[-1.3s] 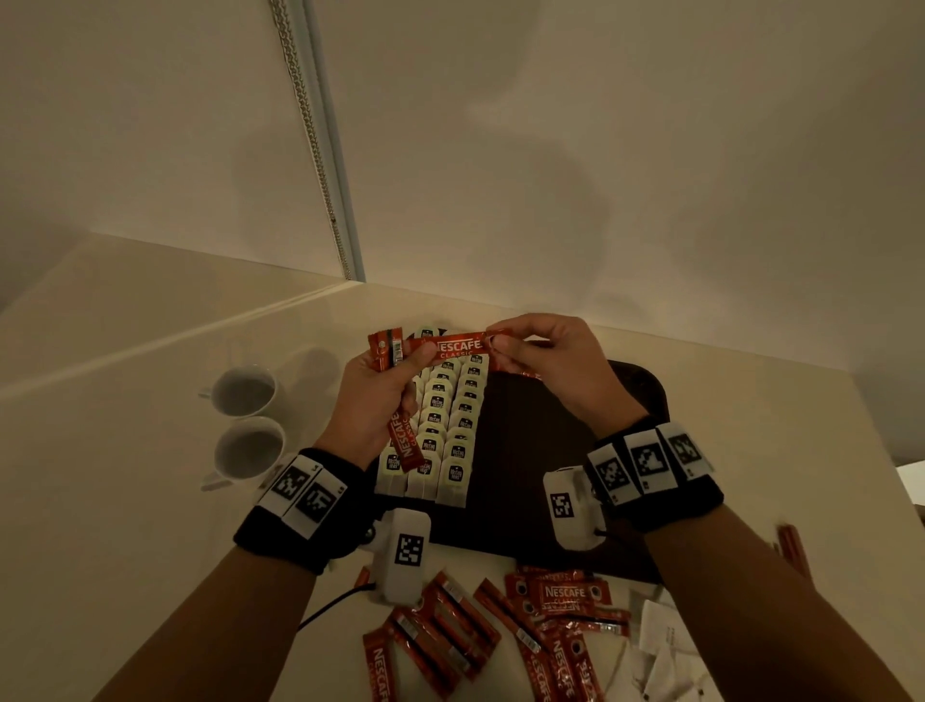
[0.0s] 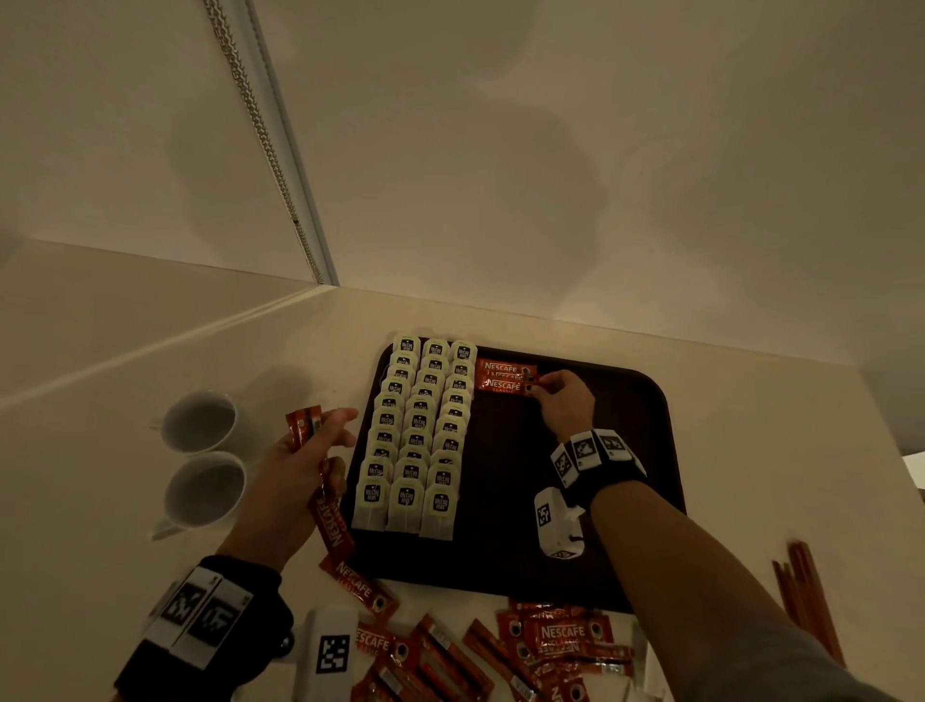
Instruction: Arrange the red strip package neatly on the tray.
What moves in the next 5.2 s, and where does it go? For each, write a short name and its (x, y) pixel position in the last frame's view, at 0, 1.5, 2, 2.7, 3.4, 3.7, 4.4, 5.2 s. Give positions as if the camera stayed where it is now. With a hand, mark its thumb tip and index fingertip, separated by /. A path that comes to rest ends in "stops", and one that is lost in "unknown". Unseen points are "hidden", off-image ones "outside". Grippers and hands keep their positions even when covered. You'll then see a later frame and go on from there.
small bunch of red Nescafe sachets: (317, 475) (364, 387) (354, 370) (325, 418) (334, 440) (333, 448) hidden hidden
red Nescafe sachet: hidden (437, 363) (427, 381) (506, 365) (505, 392) stops
red Nescafe sachet: hidden hidden hidden hidden hidden hidden (400, 407) (447, 417)
left hand: (334, 412)/(357, 409) (428, 395)/(417, 388) (416, 369)/(409, 367) (347, 373)/(358, 403) (359, 408)/(368, 431) (341, 422)/(349, 438) (395, 407)/(398, 400) (408, 377)/(409, 374)
right hand: (533, 386)/(542, 381) (416, 401)/(436, 332) (450, 381)/(442, 369) (549, 366)/(539, 360) (537, 396)/(537, 389) (536, 396)/(542, 389) (500, 355)/(498, 358) (420, 384)/(426, 378)

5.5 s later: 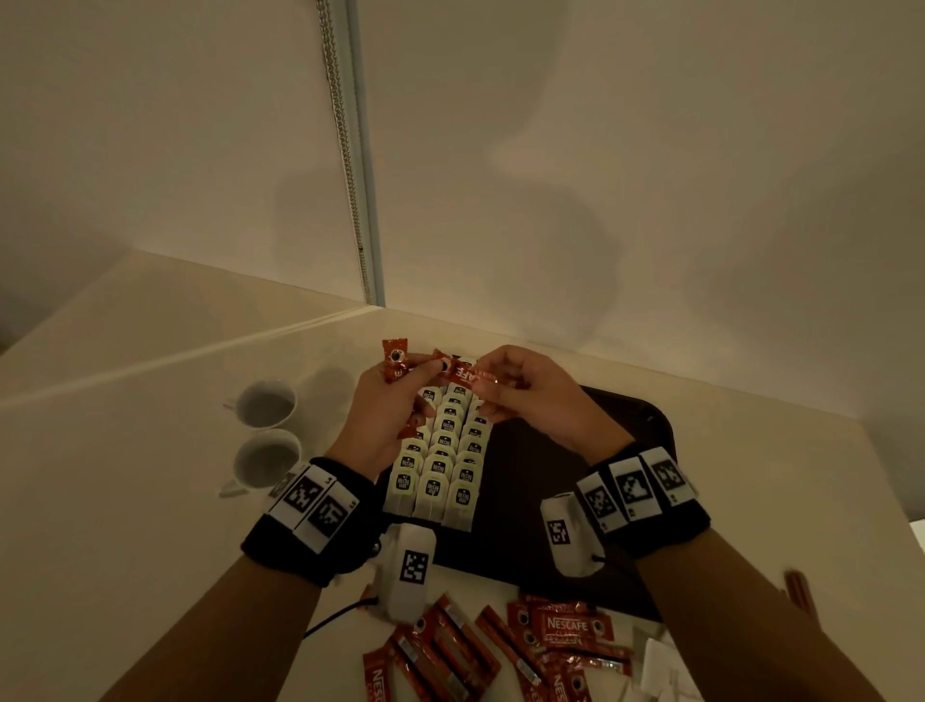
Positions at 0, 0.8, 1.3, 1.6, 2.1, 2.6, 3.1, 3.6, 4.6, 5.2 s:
red Nescafe sachet: (462, 373) (470, 377) (482, 367) (526, 385) (526, 418) (522, 422) (519, 423) (516, 419) stops
red Nescafe sachet: (399, 376) (423, 368) (410, 369) (390, 404) (380, 423) (393, 419) (423, 408) (422, 410) (423, 413) (450, 394)
left hand: (438, 363)/(440, 362) (463, 371)/(460, 370) (440, 354)/(451, 362) (394, 379)/(403, 388) (392, 400)/(397, 406) (401, 401)/(407, 403) (430, 398)/(436, 393) (427, 401)/(433, 398) (426, 407)/(431, 404) (445, 402)/(452, 389)
right hand: (476, 383)/(473, 374) (491, 374)/(488, 367) (520, 364)/(522, 365) (564, 389)/(556, 382) (554, 423)/(554, 418) (552, 421)/(560, 415) (519, 436)/(523, 407) (515, 426)/(520, 408) (518, 420)/(527, 396) (484, 378)/(474, 377)

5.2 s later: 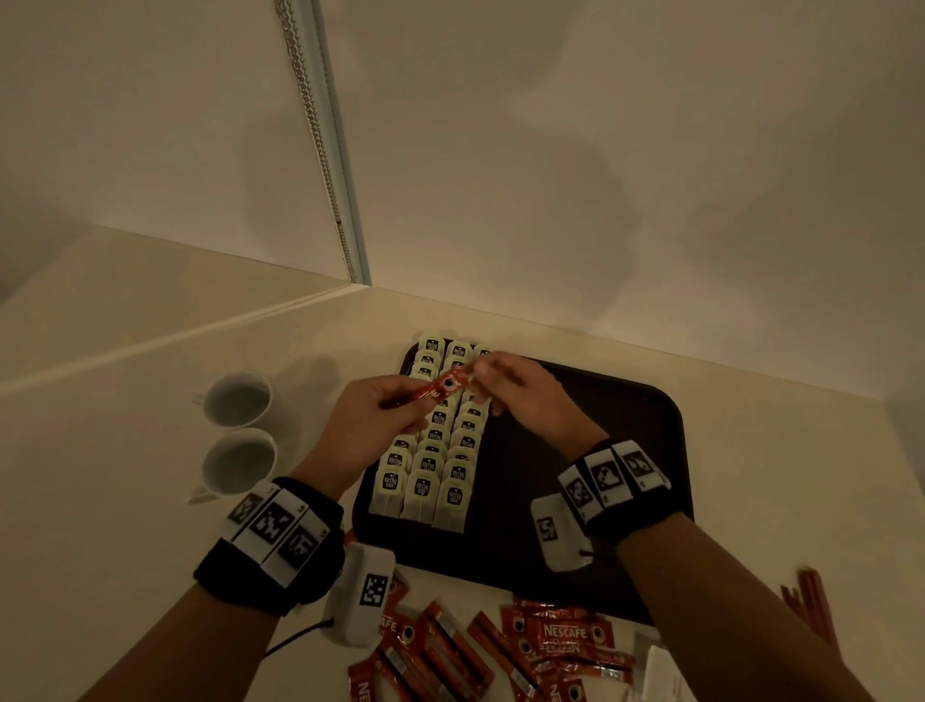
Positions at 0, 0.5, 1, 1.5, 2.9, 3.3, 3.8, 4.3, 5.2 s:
red Nescafe sachet: (438, 389) (455, 360) (457, 365) (527, 415) (520, 421) stops
large bunch of red Nescafe sachets: (425, 651) (425, 651) (425, 651) (425, 651) (425, 651) (392, 643) (389, 608) (385, 575) (396, 505)
left hand: (430, 401)/(438, 387) (440, 355)/(436, 333) (438, 367)/(441, 356) (340, 493)/(357, 490) (245, 598)/(267, 595) (278, 632)/(293, 634) (338, 646)/(340, 615) (364, 609)/(368, 588) (402, 511)/(412, 512)
right hand: (475, 373)/(465, 370) (491, 360)/(479, 347) (510, 380)/(498, 364) (560, 418)/(559, 410) (498, 458)/(497, 448) outside/(425, 613) (389, 675)/(382, 598) (404, 625)/(398, 579) (392, 516)/(391, 497)

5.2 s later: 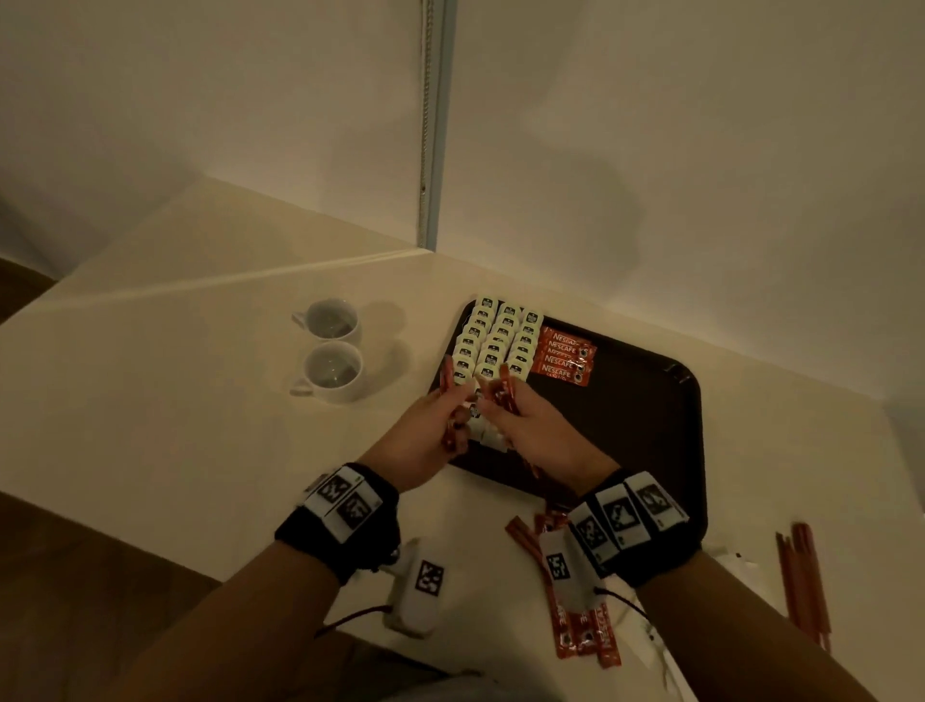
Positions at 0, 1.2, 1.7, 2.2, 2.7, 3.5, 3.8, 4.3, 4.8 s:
large bunch of red Nescafe sachets: (465, 405) (501, 344) (490, 345) (498, 325) (516, 305) (493, 305) (462, 317) (458, 331) (473, 341)
red Nescafe sachet: hidden (540, 388) (548, 369) (546, 333) (554, 327) (557, 328) (567, 366) (554, 383) (554, 384)
left hand: (482, 393)/(487, 398) (523, 318)/(544, 336) (513, 334)/(517, 331) (539, 332)/(530, 332) (550, 320)/(538, 320) (524, 307)/(519, 312) (489, 324)/(487, 327) (481, 335)/(481, 338) (488, 342)/(497, 344)
right hand: (475, 395)/(470, 388) (527, 352)/(529, 324) (543, 338)/(542, 335) (571, 330)/(576, 320) (556, 332)/(551, 323) (593, 339)/(583, 329) (604, 372)/(601, 364) (586, 384)/(585, 376) (586, 382)/(590, 375)

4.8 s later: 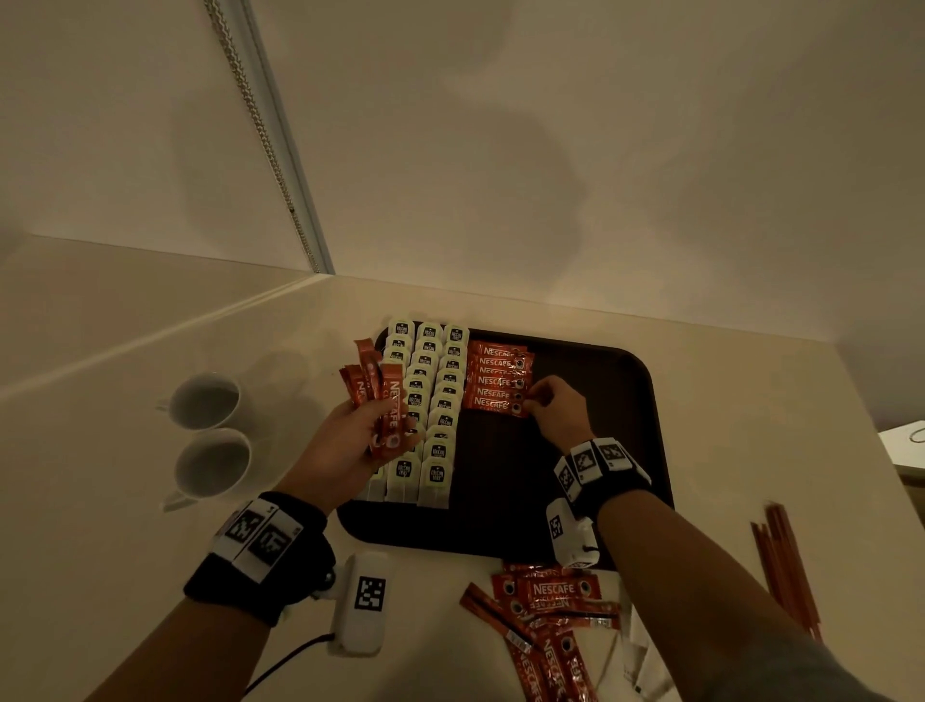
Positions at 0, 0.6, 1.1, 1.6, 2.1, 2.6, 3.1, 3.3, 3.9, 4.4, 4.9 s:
large bunch of red Nescafe sachets: (377, 398) (383, 367) (385, 368) (372, 358) (382, 358) (361, 400) (373, 407) (383, 406) (367, 362) (354, 357) (394, 347)
red Nescafe sachet: hidden (426, 360) (440, 368) (450, 343) (486, 357) (496, 417) (494, 414) (493, 414) (491, 417) stops
left hand: (393, 399)/(407, 396) (427, 365)/(434, 357) (431, 370)/(435, 362) (416, 355)/(420, 348) (421, 357)/(423, 365) (376, 392)/(389, 396) (390, 388)/(409, 394) (405, 389)/(415, 394) (400, 333)/(414, 359) (411, 366)/(383, 367) (443, 365)/(438, 357)
right hand: (527, 400)/(531, 389) (434, 401)/(437, 367) (459, 360)/(453, 349) (486, 332)/(480, 324) (529, 353)/(523, 350) (530, 421)/(528, 414) (524, 412)/(528, 403) (524, 413)/(530, 403) (449, 376)/(458, 368) (469, 360)/(482, 322) (454, 369)/(452, 359)

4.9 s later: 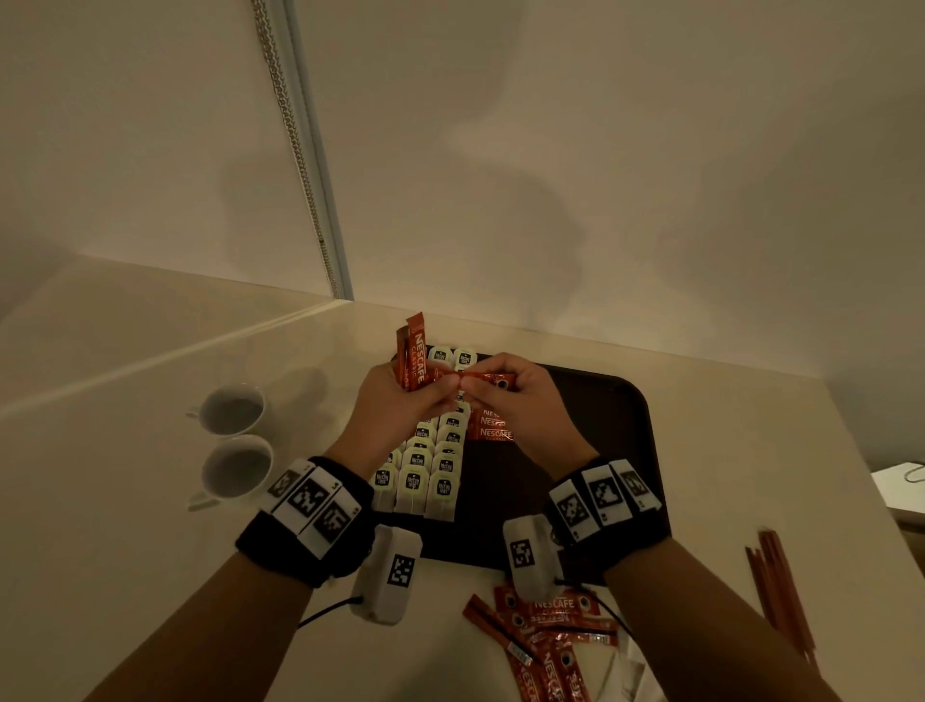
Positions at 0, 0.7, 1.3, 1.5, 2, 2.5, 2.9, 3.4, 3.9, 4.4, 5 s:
large bunch of red Nescafe sachets: (413, 360) (392, 371) (379, 410) (381, 413) (388, 418) (391, 422) (391, 422) (384, 423) (379, 430) (381, 429) (402, 402)
red Nescafe sachet: (465, 376) (455, 377) (510, 423) (503, 445) (497, 438) (495, 447) (491, 446) (488, 448) (490, 438) (488, 444) (495, 448)
red Nescafe sachet: hidden hidden hidden hidden (406, 402) (420, 405) (421, 406) (411, 407) (408, 415) (413, 417) (429, 382)
left hand: (456, 378)/(452, 371) (440, 375)/(434, 384) (390, 397)/(396, 405) (389, 400)/(401, 406) (408, 401)/(425, 406) (420, 404)/(432, 404) (421, 405)/(430, 405) (412, 407)/(421, 406) (408, 415)/(417, 414) (413, 417)/(419, 417) (440, 393)/(437, 390)
right hand: (466, 382)/(465, 373) (489, 372)/(482, 368) (549, 426)/(544, 418) (534, 446)/(531, 440) (524, 445)/(530, 437) (522, 444)/(532, 435) (493, 453)/(495, 433) (492, 455)/(495, 434) (493, 445)/(498, 419) (492, 447)/(496, 420) (449, 404)/(441, 374)

